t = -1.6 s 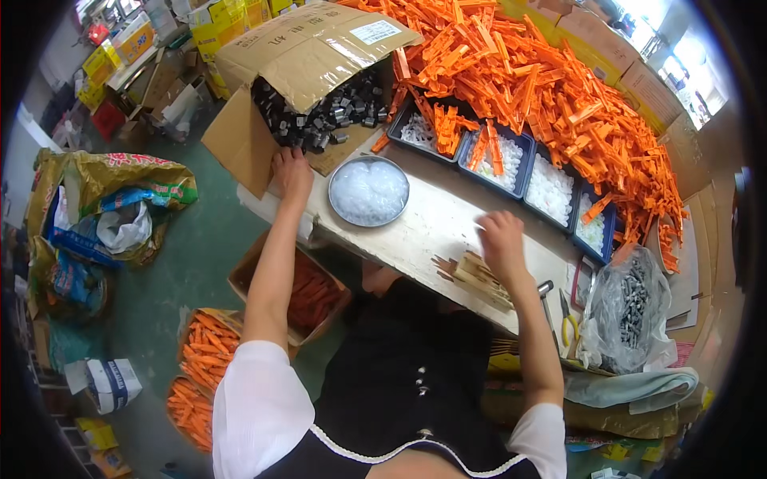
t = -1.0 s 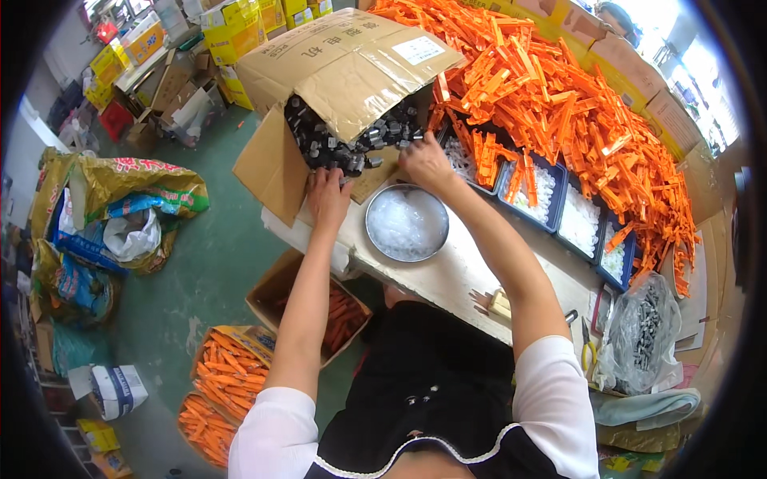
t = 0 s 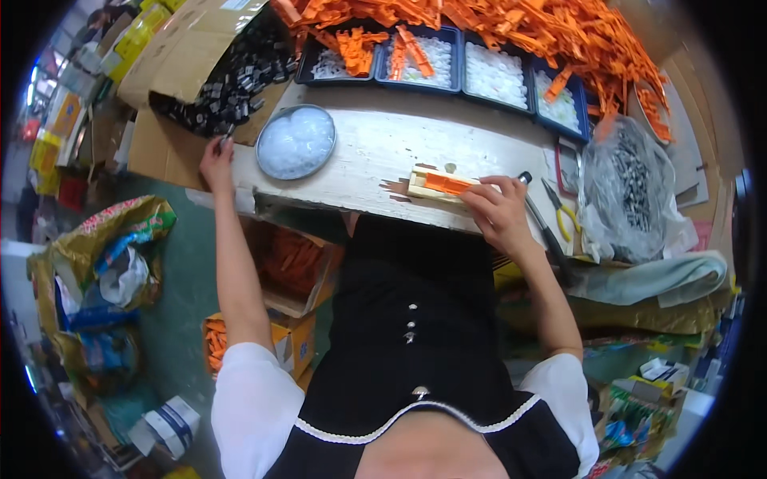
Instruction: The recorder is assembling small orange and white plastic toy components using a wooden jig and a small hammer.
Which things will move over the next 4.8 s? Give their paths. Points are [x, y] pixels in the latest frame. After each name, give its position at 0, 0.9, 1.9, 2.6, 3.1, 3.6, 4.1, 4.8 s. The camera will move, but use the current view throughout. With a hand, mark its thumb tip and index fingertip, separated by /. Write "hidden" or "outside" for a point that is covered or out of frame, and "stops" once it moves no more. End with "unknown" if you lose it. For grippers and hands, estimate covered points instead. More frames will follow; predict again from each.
orange plastic housing half: [446, 184] [429, 187] [443, 189] [450, 189] stops
small black and silver motor: [224, 141] [425, 175] [428, 184] stops
left hand: [232, 141]/[226, 137] [423, 170]/[421, 168] [421, 122]/[415, 117] [423, 63]/[408, 61] [437, 76]/[435, 77] [457, 196]/[463, 184] [456, 210]/[458, 182] [448, 198]/[454, 185]
right hand: [478, 208]/[470, 198] [435, 203]/[433, 170] [459, 187]/[456, 176] [567, 179]/[565, 174] [567, 179]/[567, 175] [493, 191]/[488, 189] [466, 198]/[464, 196] [456, 192]/[457, 188]

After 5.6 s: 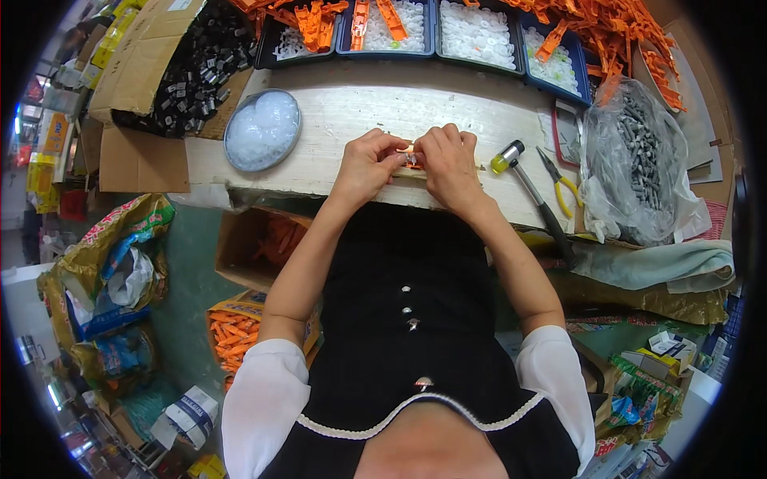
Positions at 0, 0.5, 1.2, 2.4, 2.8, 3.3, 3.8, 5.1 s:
small white plastic gear: hidden hidden hidden [470, 149] [449, 171] [440, 171] [436, 168] hidden
left hand: [405, 156]/[408, 148] [410, 158]/[405, 149] [453, 42]/[453, 40] [464, 142]/[465, 134] [446, 180]/[445, 168] [436, 178]/[435, 169] [434, 175]/[431, 168] [420, 169]/[422, 154]
right hand: [427, 158]/[422, 153] [433, 157]/[431, 152] [563, 149]/[566, 143] [509, 141]/[503, 134] [461, 154]/[455, 147] [447, 151]/[441, 144] [441, 155]/[435, 150] [435, 172]/[430, 163]

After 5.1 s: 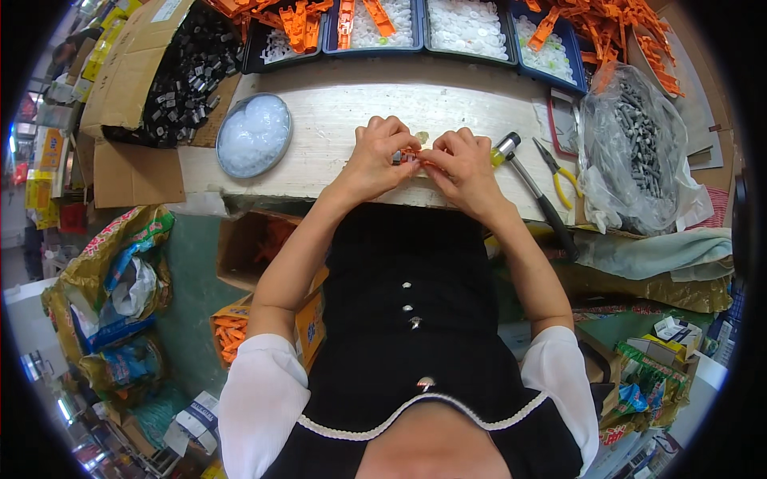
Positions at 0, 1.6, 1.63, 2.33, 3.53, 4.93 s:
small white plastic gear: hidden hidden hidden [554, 55] [460, 158] [440, 152]
left hand: [415, 166]/[416, 151] [520, 58]/[521, 58] [520, 58]/[521, 59] [553, 59]/[553, 57] [455, 168]/[454, 154] [418, 156]/[419, 149]
right hand: [430, 168]/[425, 159] [571, 139]/[572, 129] [570, 139]/[571, 129] [565, 133]/[564, 124] [477, 141]/[470, 145] [451, 161]/[451, 154]

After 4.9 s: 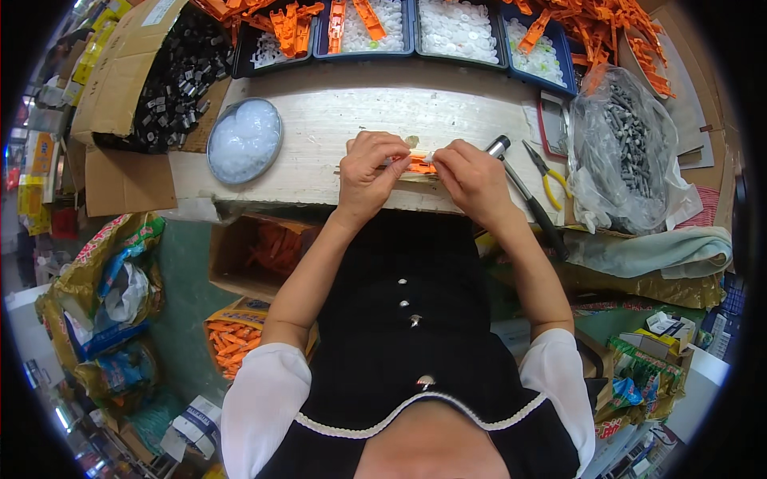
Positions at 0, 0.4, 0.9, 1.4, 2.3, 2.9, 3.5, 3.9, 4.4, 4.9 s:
left hand: [409, 161]/[409, 154] [410, 170]/[408, 166] [408, 169]/[408, 165] [409, 172]/[410, 165] [415, 162]/[415, 155] [271, 53]/[272, 49] [266, 49]/[268, 37] [266, 46]/[268, 33] [335, 114]/[335, 107] [242, 159]/[246, 151]
right hand: [441, 165]/[441, 159] [422, 168]/[427, 164] [423, 168]/[425, 163] [426, 171]/[425, 167] [641, 146]/[643, 140] [625, 162]/[630, 154] [626, 160]/[632, 167] [630, 163]/[635, 158] [639, 153]/[642, 143] [643, 142]/[646, 127]

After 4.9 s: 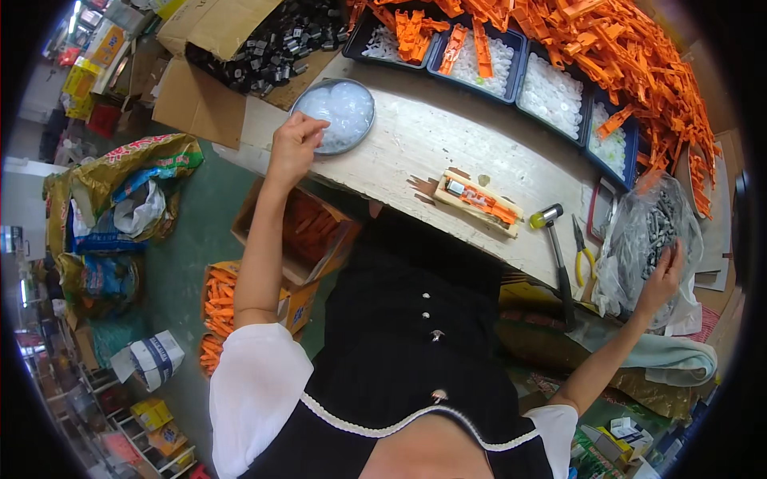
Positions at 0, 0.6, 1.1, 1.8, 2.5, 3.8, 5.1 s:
grey plastic rod piece: hidden hidden [533, 206] [465, 192] [478, 207] [498, 211] [494, 209]
left hand: [325, 132]/[331, 126] [333, 139]/[335, 135] [356, 146]/[360, 139] [440, 181]/[448, 175] [462, 191]/[468, 191] [478, 206]/[480, 189] [473, 205]/[478, 203]
right hand: [671, 250]/[678, 238] [628, 233]/[632, 220] [540, 218]/[540, 204] [476, 205]/[478, 189] [495, 225]/[493, 211] [510, 221]/[510, 215] [503, 211]/[515, 215]

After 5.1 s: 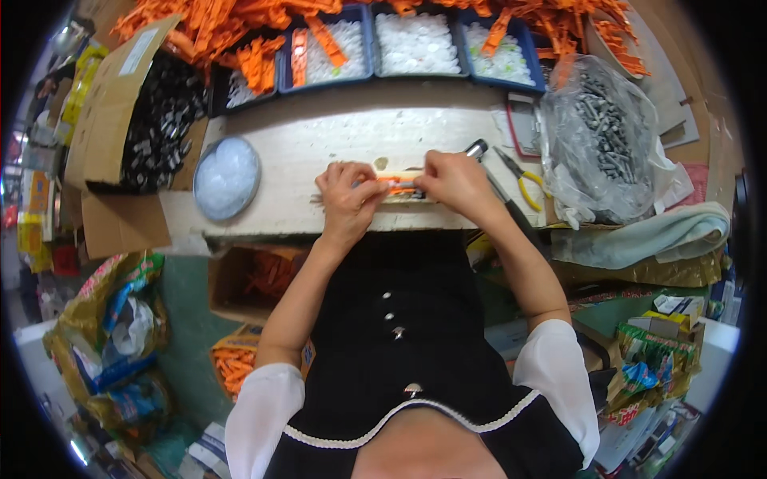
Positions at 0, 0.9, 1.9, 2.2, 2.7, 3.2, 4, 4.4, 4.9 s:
orange plastic housing half: [495, 34] [497, 46] [359, 185] [387, 186] [393, 184] [394, 186] [391, 190] [395, 185] [394, 184]
small yellow-tipped hammer: [509, 204] [509, 204] [509, 204] [506, 198] [501, 188] [468, 198] [452, 202] [461, 204] [416, 205]
left hand: [385, 191]/[387, 188] [384, 190]/[382, 179] [354, 193]/[355, 169] [347, 195]/[372, 185] [347, 194]/[391, 185] [348, 193]/[391, 185] [355, 196]/[385, 194] [354, 191]/[385, 186] [357, 190]/[367, 159]
right hand: [418, 181]/[434, 178] [492, 59]/[495, 50] [374, 192]/[368, 174] [456, 164]/[462, 145] [491, 167]/[496, 160] [467, 194]/[468, 188] [441, 197]/[454, 199] [448, 194]/[456, 196] [406, 192]/[417, 194]

